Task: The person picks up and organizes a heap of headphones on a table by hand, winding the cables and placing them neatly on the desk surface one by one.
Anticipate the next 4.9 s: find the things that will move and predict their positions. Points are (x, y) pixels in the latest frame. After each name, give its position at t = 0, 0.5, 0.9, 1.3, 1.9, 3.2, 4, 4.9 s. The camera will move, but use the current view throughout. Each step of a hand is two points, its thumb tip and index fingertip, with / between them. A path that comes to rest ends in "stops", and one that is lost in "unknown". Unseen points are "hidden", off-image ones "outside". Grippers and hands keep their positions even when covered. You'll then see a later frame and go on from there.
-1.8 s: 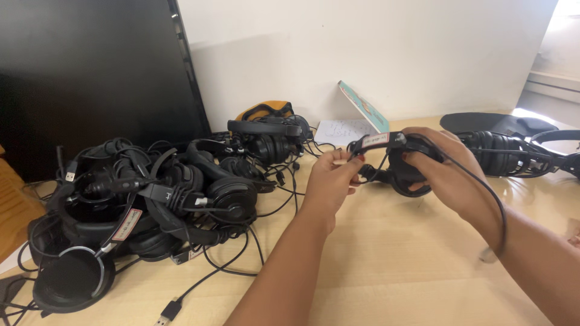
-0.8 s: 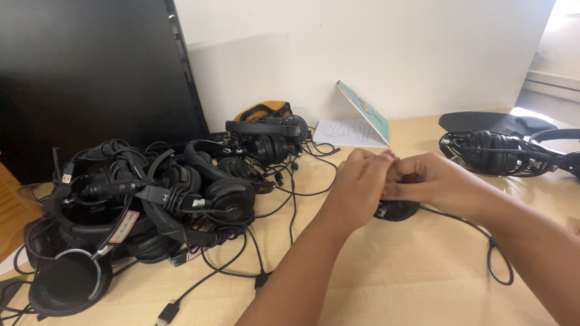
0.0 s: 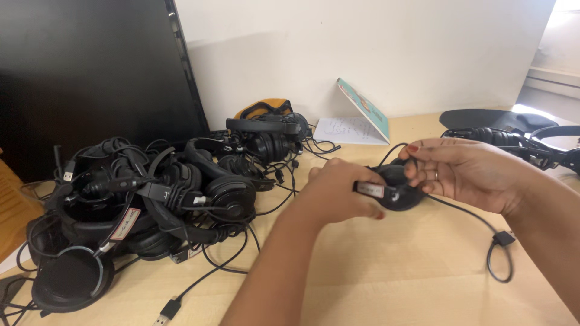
black headset with labeled headband and USB cable: (388, 187) (386, 179) (382, 178) (385, 174) (384, 171) (382, 180) (383, 172) (384, 166)
left hand: (375, 221)/(377, 195) (364, 199)/(369, 183) (379, 203)/(373, 191) (373, 192)/(369, 178) (371, 184)/(373, 167) (380, 222)/(380, 196) (372, 196)/(375, 178) (375, 184)/(380, 168)
right hand: (418, 146)/(404, 158) (403, 214)/(399, 220) (412, 217)/(384, 201) (408, 215)/(400, 220) (391, 213)/(387, 208) (397, 187)/(378, 169) (391, 216)/(378, 206) (385, 187)/(364, 179)

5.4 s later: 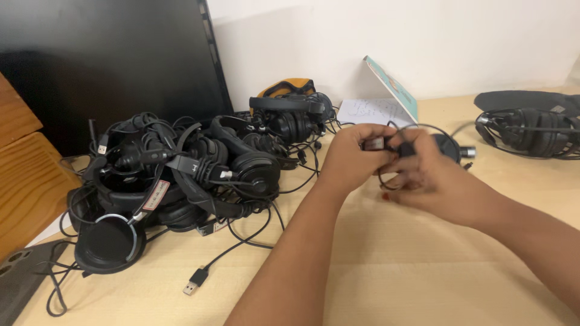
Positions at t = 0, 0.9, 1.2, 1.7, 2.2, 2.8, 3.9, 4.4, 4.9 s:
black headset with labeled headband and USB cable: (410, 147) (412, 135) (415, 135) (419, 137) (415, 154) (413, 149) (404, 157) (416, 152) (416, 145)
left hand: (389, 157)/(393, 135) (410, 143)/(401, 137) (407, 147)/(401, 141) (408, 145)/(405, 135) (403, 185)/(398, 172) (411, 192)/(414, 186) (381, 151)/(384, 164) (403, 150)/(397, 164) (406, 150)/(391, 161)
right hand: (393, 195)/(393, 148) (405, 156)/(406, 154) (410, 160)/(412, 168) (405, 169)/(404, 177) (416, 210)/(404, 197) (416, 175)/(410, 176) (421, 172)/(400, 159) (416, 168)/(408, 172) (427, 159)/(434, 151)

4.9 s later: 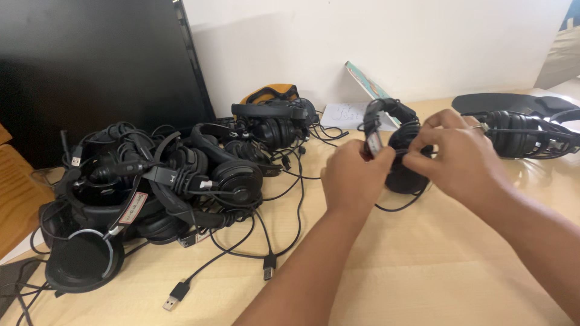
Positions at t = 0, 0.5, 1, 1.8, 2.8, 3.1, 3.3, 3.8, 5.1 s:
black headset with labeled headband and USB cable: (399, 148) (392, 151) (413, 137) (386, 159) (378, 163) (385, 159) (381, 156) (378, 144) (375, 151)
left hand: (389, 153)/(376, 164) (374, 135)/(376, 143) (407, 154)/(390, 140) (381, 131)/(374, 141) (368, 152)/(351, 160) (384, 149)/(348, 121) (384, 158)/(348, 110) (393, 149)/(356, 143) (369, 135)/(346, 149)
right hand: (410, 161)/(416, 153) (393, 174)/(378, 158) (405, 166)/(413, 177) (393, 165)/(391, 168) (376, 191)/(369, 170) (390, 155)/(385, 167) (394, 167)/(380, 170) (404, 148)/(402, 155) (394, 178)/(397, 180)

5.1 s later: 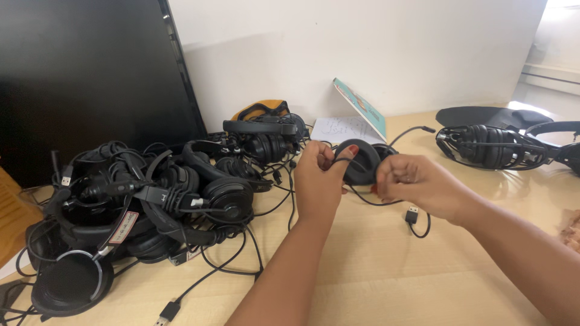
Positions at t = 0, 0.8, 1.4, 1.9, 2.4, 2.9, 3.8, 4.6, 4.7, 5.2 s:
black headset with labeled headband and USB cable: (361, 163) (383, 161) (381, 167) (393, 189) (393, 193) (363, 183) (360, 187) (395, 178) (399, 172) (394, 168)
left hand: (355, 148)/(333, 162) (387, 196)/(374, 196) (336, 146)/(339, 167) (368, 158)/(368, 162) (371, 152)/(358, 166) (327, 148)/(338, 155) (326, 155)/(332, 165) (372, 157)/(376, 170) (377, 160)/(374, 173) (358, 138)/(367, 165)
right hand: (381, 189)/(383, 190) (403, 147)/(389, 148) (395, 177)/(383, 153) (374, 179)/(361, 178) (386, 168)/(376, 166) (384, 161)/(370, 165) (415, 162)/(422, 165) (380, 174)/(370, 146) (387, 162)/(382, 137) (385, 160)/(372, 151)

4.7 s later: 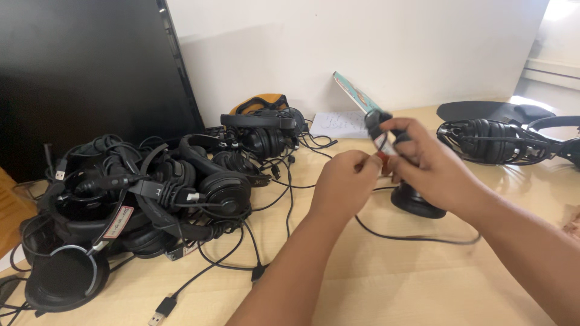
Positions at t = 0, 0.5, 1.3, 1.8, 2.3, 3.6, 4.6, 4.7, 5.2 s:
black headset with labeled headband and USB cable: (402, 168) (397, 164) (366, 183) (336, 173) (347, 174) (361, 191) (384, 154) (390, 155) (392, 162)
left hand: (379, 156)/(376, 168) (360, 133)/(368, 160) (321, 148)/(329, 153) (296, 132)/(305, 137) (301, 123)/(317, 142) (302, 149)/(324, 161) (423, 170)/(411, 177) (409, 164)/(406, 169) (397, 169)/(374, 157)
right hand: (390, 158)/(385, 131) (387, 155)/(374, 146) (393, 168)/(378, 176) (395, 153)/(382, 153) (411, 164)/(416, 167) (392, 168)/(381, 147) (400, 166)/(384, 156) (397, 164)/(382, 160) (400, 151)/(381, 144)

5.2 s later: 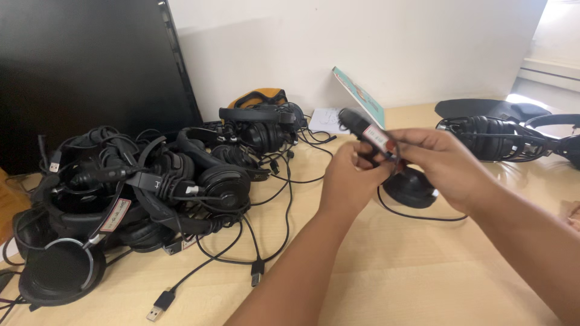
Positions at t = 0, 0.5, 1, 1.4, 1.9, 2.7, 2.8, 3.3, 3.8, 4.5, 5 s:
black headset with labeled headband and USB cable: (390, 158) (383, 163) (347, 167) (331, 149) (334, 156) (336, 157) (338, 148) (323, 151) (356, 168) (386, 163) (393, 162)
left hand: (395, 165)/(372, 153) (363, 144)/(368, 149) (308, 138)/(314, 138) (281, 116)/(293, 124) (280, 125)/(292, 131) (287, 133)/(304, 132) (302, 129)/(311, 126) (282, 136)/(293, 132) (323, 122)/(335, 138) (371, 123)/(370, 120) (381, 127)/(368, 122)
right hand: (398, 146)/(380, 140) (389, 147)/(376, 146) (401, 175)/(391, 190) (427, 120)/(422, 133) (392, 211)/(382, 224) (364, 209)/(340, 207) (365, 205)/(343, 197) (414, 150)/(405, 162) (497, 126)/(501, 104) (401, 134)/(397, 127) (413, 135)/(406, 117)

